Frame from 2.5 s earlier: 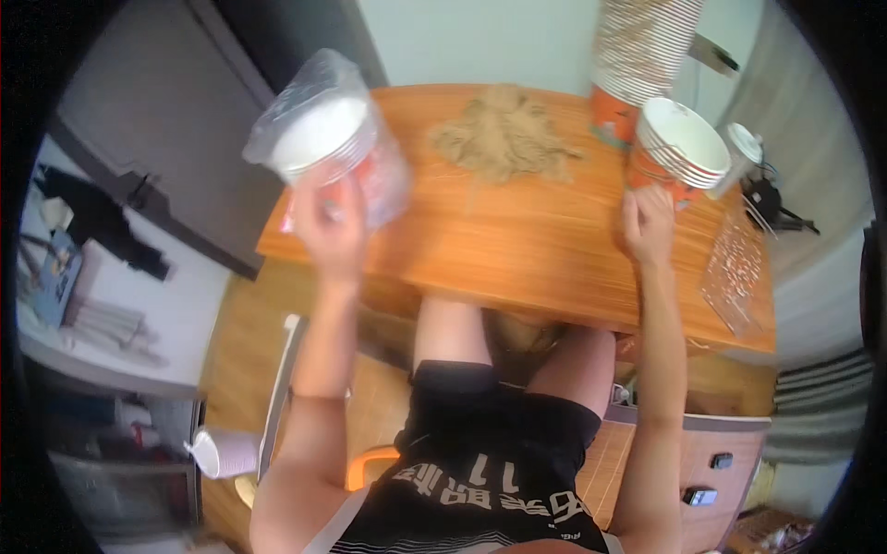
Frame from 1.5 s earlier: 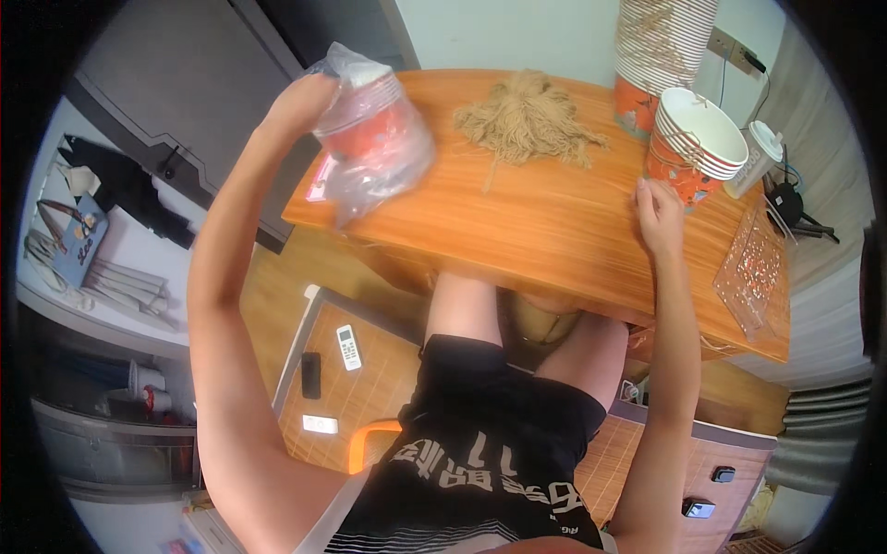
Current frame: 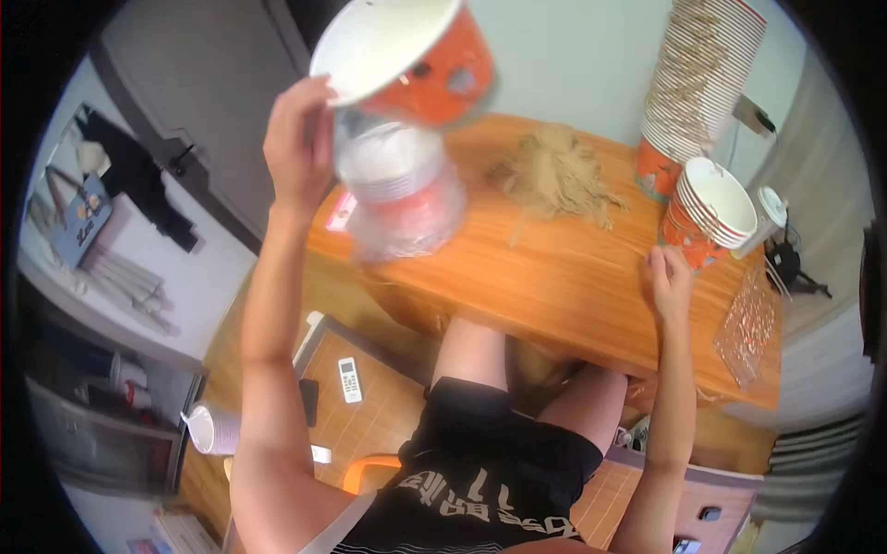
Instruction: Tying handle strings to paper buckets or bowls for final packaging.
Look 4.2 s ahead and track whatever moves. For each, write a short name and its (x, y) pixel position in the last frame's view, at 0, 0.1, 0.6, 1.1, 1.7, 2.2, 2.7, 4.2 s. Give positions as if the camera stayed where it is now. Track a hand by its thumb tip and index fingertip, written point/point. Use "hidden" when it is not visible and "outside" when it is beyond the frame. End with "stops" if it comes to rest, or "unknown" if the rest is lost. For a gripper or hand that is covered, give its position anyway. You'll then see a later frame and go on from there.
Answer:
orange paper bucket with white inside: (409, 58) (497, 128) (669, 298) (667, 287) (640, 271) (625, 260) stops
piece of tan twine: hidden hidden hidden (511, 223) (512, 230) (485, 299) (483, 385) (553, 378)
left hand: (330, 110)/(334, 97) (395, 169)/(407, 160) (584, 303)/(598, 291) (502, 208)/(499, 199) (488, 260)/(487, 257) (402, 387)/(393, 370) (464, 487)/(464, 484) (543, 372)/(546, 366)
right hand: (654, 250)/(652, 263) (636, 279)/(652, 247) (635, 355)/(663, 325) (641, 342)/(676, 315) (613, 317)/(671, 289) (617, 327)/(696, 309) (546, 388)/(557, 376) (555, 366)/(561, 375)

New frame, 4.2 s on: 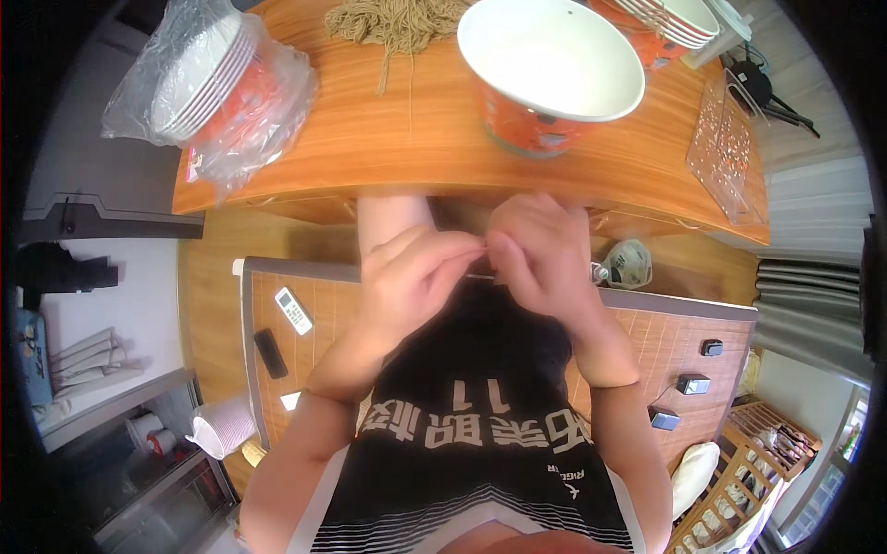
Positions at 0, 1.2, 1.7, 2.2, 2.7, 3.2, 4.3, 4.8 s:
orange paper bucket with white inside: (547, 76) (549, 72) (547, 72) (546, 68) (544, 88) (572, 95) (584, 97) (584, 97)
piece of tan twine: (485, 253) (488, 140) (492, 134) (490, 133) (513, 106) (497, 129) (488, 141) (507, 146)
left hand: (471, 247)/(471, 239) (501, 133)/(495, 129) (507, 126)/(500, 124) (512, 121)/(503, 118) (499, 122)/(492, 109) (484, 112)/(501, 117) (484, 102)/(483, 103) (486, 122)/(483, 118)
right hand: (482, 238)/(495, 247) (550, 125)/(546, 116) (563, 87)/(557, 83) (533, 105)/(531, 104) (545, 88)/(560, 86) (506, 164)/(506, 159) (510, 148)/(487, 128) (499, 153)/(490, 131)

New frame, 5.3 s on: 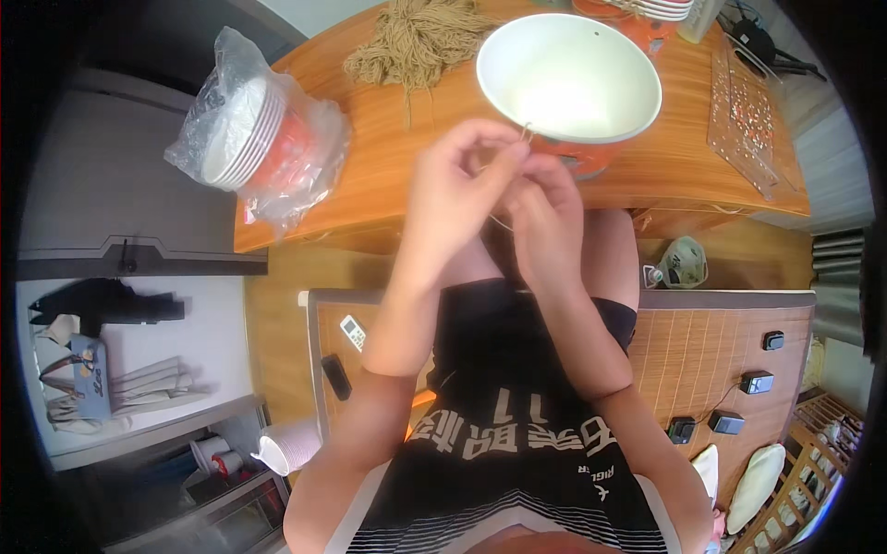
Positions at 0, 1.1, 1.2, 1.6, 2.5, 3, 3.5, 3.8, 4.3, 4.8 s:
orange paper bucket with white inside: (567, 91) (558, 91) (558, 93) (561, 94) (554, 88) (536, 86) (527, 87) stops
piece of tan twine: (516, 147) (509, 161) (510, 162) (514, 162) (520, 143) (523, 132) (518, 129) (508, 134) (513, 134) (486, 146)
left hand: (520, 151)/(515, 140) (522, 167)/(521, 149) (522, 171)/(521, 152) (528, 161)/(525, 153) (515, 149)/(522, 131) (510, 136)/(509, 121) (501, 141)/(505, 123) (495, 138)/(495, 115) (498, 131)/(496, 116) (448, 120)/(459, 87)
right hand: (512, 174)/(514, 166) (545, 157)/(547, 144) (542, 157)/(543, 145) (548, 152)/(551, 144) (550, 145)/(552, 133) (549, 134)/(544, 128) (535, 128)/(533, 123) (533, 127)/(532, 123) (529, 124)/(530, 121) (530, 146)/(525, 120)

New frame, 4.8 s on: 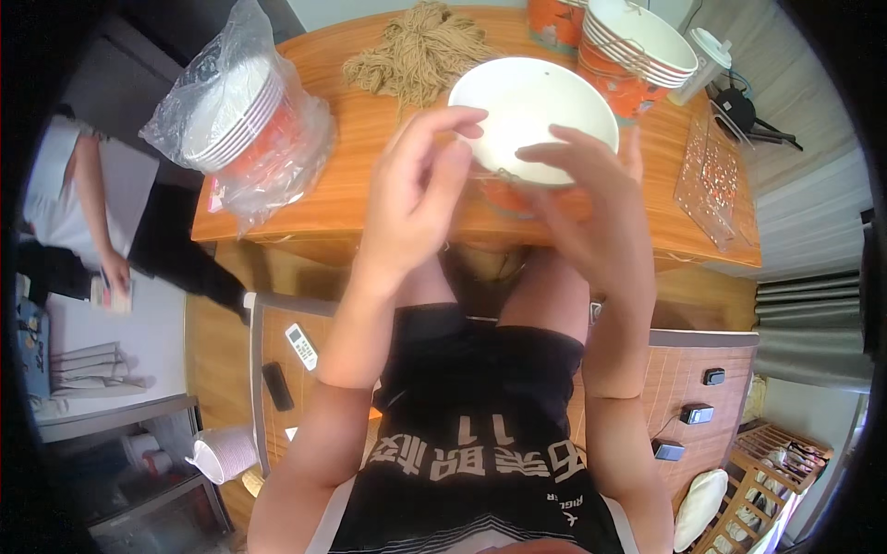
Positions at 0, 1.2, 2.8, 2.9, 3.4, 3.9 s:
piece of tan twine: (488, 176) (463, 177) (478, 178) (475, 175) (469, 193) (521, 84)
left hand: (460, 144)/(473, 114) (437, 184)/(468, 144) (474, 185)/(474, 168) (465, 179)/(461, 167) (454, 199)/(445, 188) outside
right hand: (526, 182)/(526, 157) (530, 182)/(520, 162) (523, 180)/(512, 166) (524, 180)/(511, 165) (548, 187)/(508, 170) (605, 173)/(571, 121)

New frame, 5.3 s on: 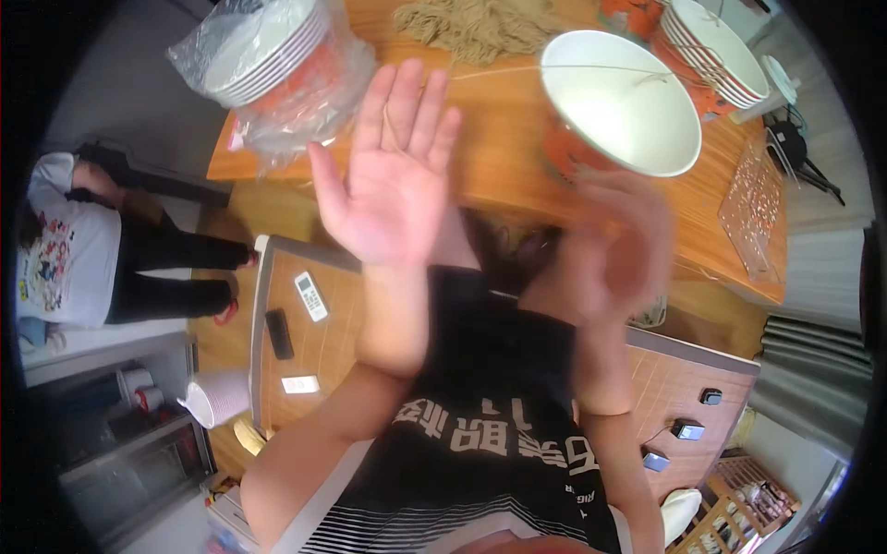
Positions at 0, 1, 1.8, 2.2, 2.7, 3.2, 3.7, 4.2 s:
piece of tan twine: (520, 68) (537, 97) (552, 111) (559, 123) (535, 101) (536, 94) (538, 89) (553, 95)
left hand: (302, 144)/(379, 66) (539, 256)/(557, 206) (531, 178)/(528, 163) (548, 204)/(558, 191) (529, 159)/(528, 156) (533, 148)/(531, 147) (547, 142)/(547, 138) (545, 147)/(548, 135)
right hand: (574, 212)/(582, 183) (552, 254)/(551, 228) (570, 183)/(582, 151) (586, 197)/(597, 190) (613, 124)/(611, 117) (598, 127)/(585, 116) (583, 129)/(576, 120) (594, 121)/(600, 118)

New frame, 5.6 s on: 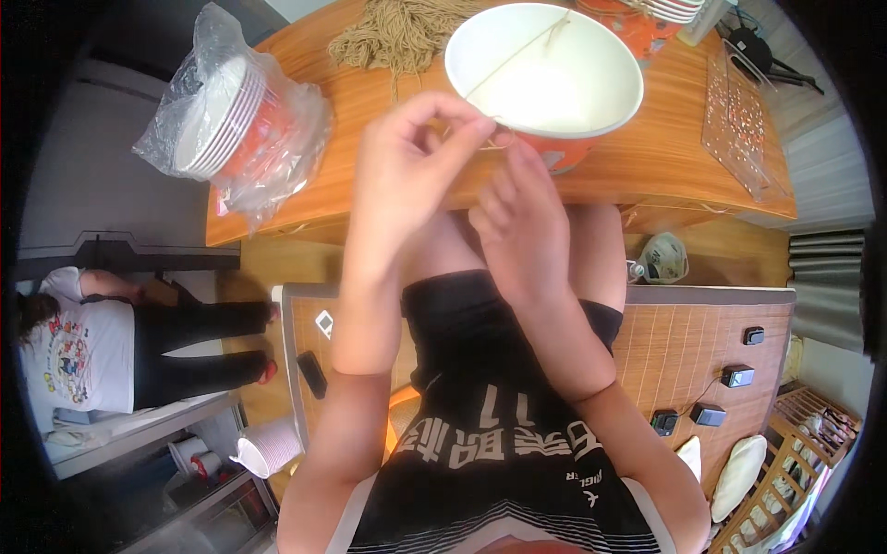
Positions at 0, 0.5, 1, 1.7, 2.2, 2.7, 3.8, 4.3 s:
orange paper bucket with white inside: (545, 83) (545, 83) (545, 83) (564, 95) (565, 97) (558, 98) (538, 89) (538, 89)
piece of tan twine: (485, 80) (502, 75) (499, 67) (502, 88) (513, 92) (504, 90) (493, 85) (492, 86)
left hand: (480, 126)/(476, 125) (488, 137)/(488, 133) (500, 144)/(495, 130) (507, 161)/(505, 147) (525, 169)/(530, 152) (524, 159)/(525, 146) (515, 138)/(516, 127) (515, 135)/(519, 122)
right hand: (515, 154)/(490, 138) (497, 160)/(491, 138) (499, 162)/(505, 142) (541, 174)/(540, 167) (557, 167)/(561, 149) (558, 157)/(555, 142) (565, 127)/(559, 117) (564, 127)/(555, 116)

